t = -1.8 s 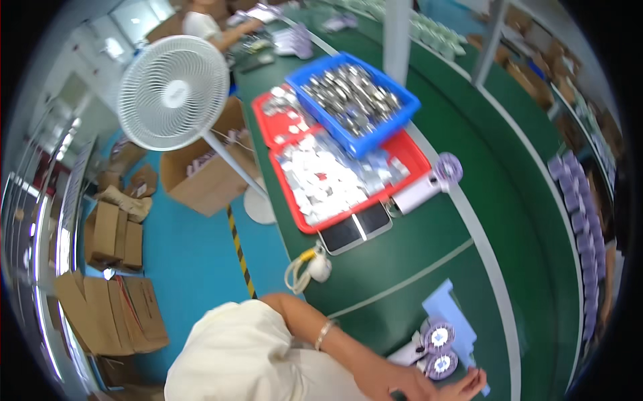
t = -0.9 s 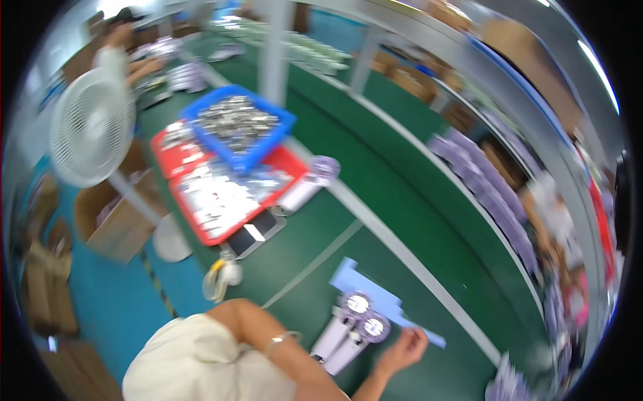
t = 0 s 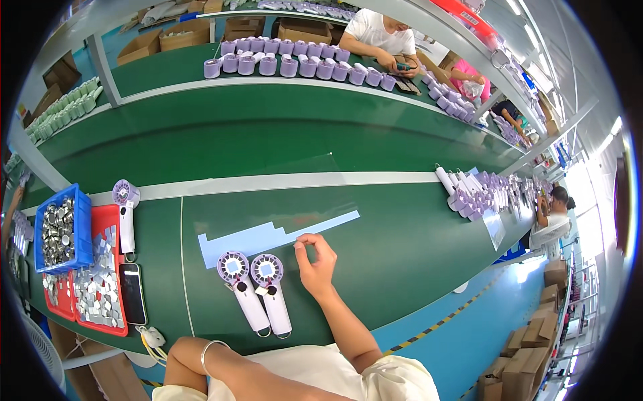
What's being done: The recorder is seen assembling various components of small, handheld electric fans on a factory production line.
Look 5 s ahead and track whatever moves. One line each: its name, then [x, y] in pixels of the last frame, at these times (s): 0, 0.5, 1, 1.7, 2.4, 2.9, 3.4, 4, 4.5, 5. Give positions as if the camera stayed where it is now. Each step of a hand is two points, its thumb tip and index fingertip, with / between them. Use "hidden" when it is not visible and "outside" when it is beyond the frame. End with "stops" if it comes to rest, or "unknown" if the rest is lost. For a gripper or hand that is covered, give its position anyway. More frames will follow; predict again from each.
left hand: outside outside outside outside outside [181, 398]/[162, 400] outside [240, 367]/[230, 354] [285, 329]/[294, 321] [266, 331]/[274, 315]
right hand: [298, 242]/[299, 239] [295, 243]/[296, 240] [290, 237]/[291, 233] [288, 224]/[291, 221] [297, 232]/[299, 230] [327, 220]/[329, 217] [357, 206]/[356, 203] [288, 232]/[291, 217] [296, 241]/[295, 230] [306, 241]/[299, 222]

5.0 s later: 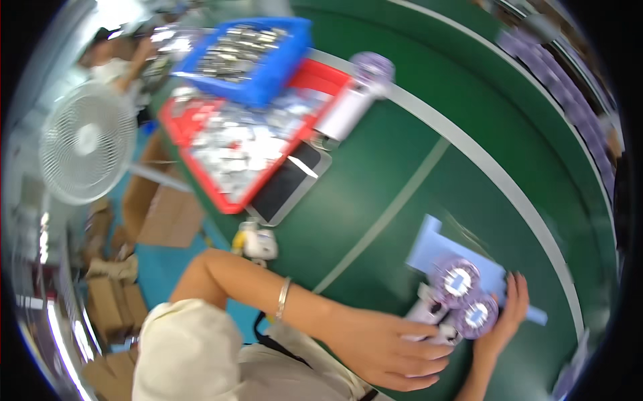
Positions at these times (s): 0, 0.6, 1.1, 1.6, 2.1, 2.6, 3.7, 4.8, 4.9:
small square metal plate: hidden hidden hidden hidden [373, 206] [461, 337] [477, 321] [475, 317] [476, 315]
left hand: [400, 373]/[427, 365] [266, 129]/[266, 105] [240, 115]/[246, 108] [236, 112]/[242, 97] [363, 218]/[367, 197] [449, 349]/[465, 330] [403, 360]/[414, 357] stops
right hand: [493, 297]/[509, 275] [495, 289]/[513, 270] [474, 281]/[495, 267] [477, 281]/[496, 266] [491, 304]/[504, 295] [464, 347]/[477, 338] [464, 329]/[481, 315] [462, 323]/[475, 312] [464, 322]/[477, 312]

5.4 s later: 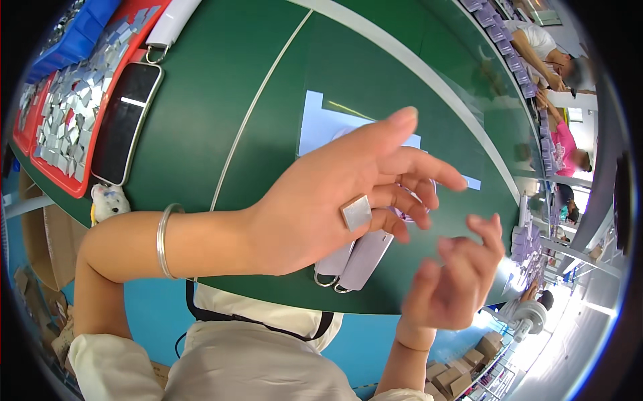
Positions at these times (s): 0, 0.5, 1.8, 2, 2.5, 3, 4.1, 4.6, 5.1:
small square metal plate: [356, 213] [362, 238] [379, 162] [378, 166] [380, 165] [371, 169] stops
small blue square pad: hidden hidden hidden hidden hidden hidden [458, 182] [408, 216] [414, 214]
left hand: [396, 100]/[450, 197] [421, 105]/[441, 155] [360, 198]/[385, 128] [360, 203]/[387, 131] [363, 203]/[388, 133] [349, 287]/[383, 271] [348, 282]/[373, 266] [342, 281]/[371, 266] [341, 280]/[373, 264]
right hand: [415, 248]/[428, 236] [350, 245]/[374, 214] [378, 179]/[382, 156] [377, 179]/[383, 157] [379, 177]/[385, 163] [438, 164]/[449, 146] [459, 180]/[460, 177] [412, 207]/[431, 202] [417, 202]/[438, 201]

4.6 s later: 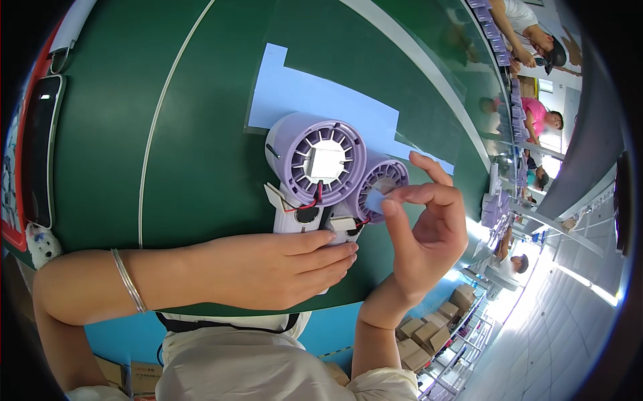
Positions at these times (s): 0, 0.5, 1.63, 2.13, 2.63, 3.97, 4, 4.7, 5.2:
small blue square pad: hidden hidden hidden hidden hidden hidden hidden [399, 119] [368, 195]
right hand: [383, 201]/[406, 197] [389, 196]/[415, 196] [390, 195]/[420, 198] [367, 204]/[387, 181] [370, 204]/[396, 180] [407, 129]/[419, 110] [402, 128]/[412, 109] [407, 121]/[407, 120] [371, 189]/[390, 177]

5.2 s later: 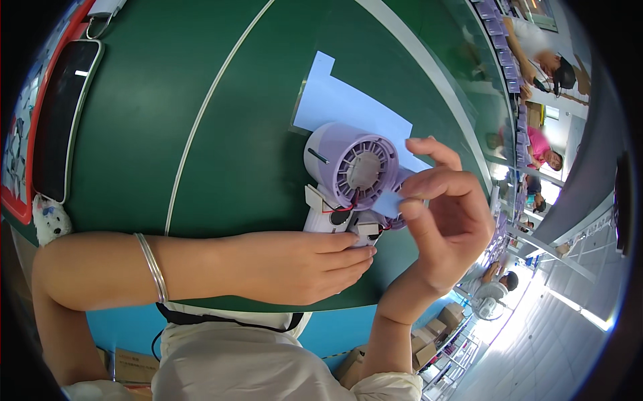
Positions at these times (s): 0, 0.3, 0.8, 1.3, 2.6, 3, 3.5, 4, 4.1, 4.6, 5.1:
small blue square pad: [388, 204] [363, 179] [365, 176] [367, 175] [366, 170] stops
white wired cooling chip: [368, 230] [368, 230] [368, 230] [368, 230] [403, 241] [418, 223] [403, 224] [412, 214] [412, 211] [404, 200] [400, 199]
right hand: [396, 198]/[414, 189] [374, 176]/[393, 169] [376, 174]/[399, 163] [377, 172]/[401, 163] [393, 239]/[394, 226] [408, 227]/[421, 215] [392, 228]/[407, 214] [398, 216]/[421, 205] [396, 216]/[419, 204] [400, 210]/[413, 195] [395, 209]/[405, 193]

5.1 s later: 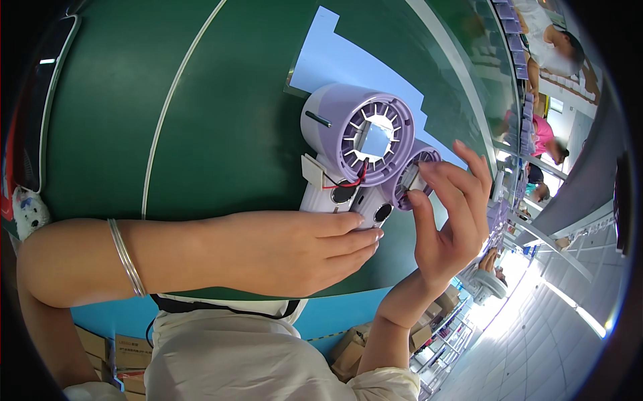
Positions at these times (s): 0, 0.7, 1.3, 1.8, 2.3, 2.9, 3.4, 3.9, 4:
white wired cooling chip: [312, 170] [312, 170] [358, 191] [327, 166] [361, 206] [379, 200] hidden hidden hidden
left hand: [333, 268]/[356, 247] [327, 264]/[357, 246] [321, 257]/[339, 242] [326, 255]/[338, 239] [319, 257]/[320, 245] [324, 260]/[333, 243] [327, 260]/[356, 241] stops
right hand: [405, 190]/[418, 172] [405, 177]/[431, 179] [379, 199]/[376, 185] [347, 197]/[341, 163] [340, 222]/[355, 188] [362, 208]/[389, 198] [393, 198]/[399, 188] [381, 201]/[386, 184] [376, 208]/[383, 183]

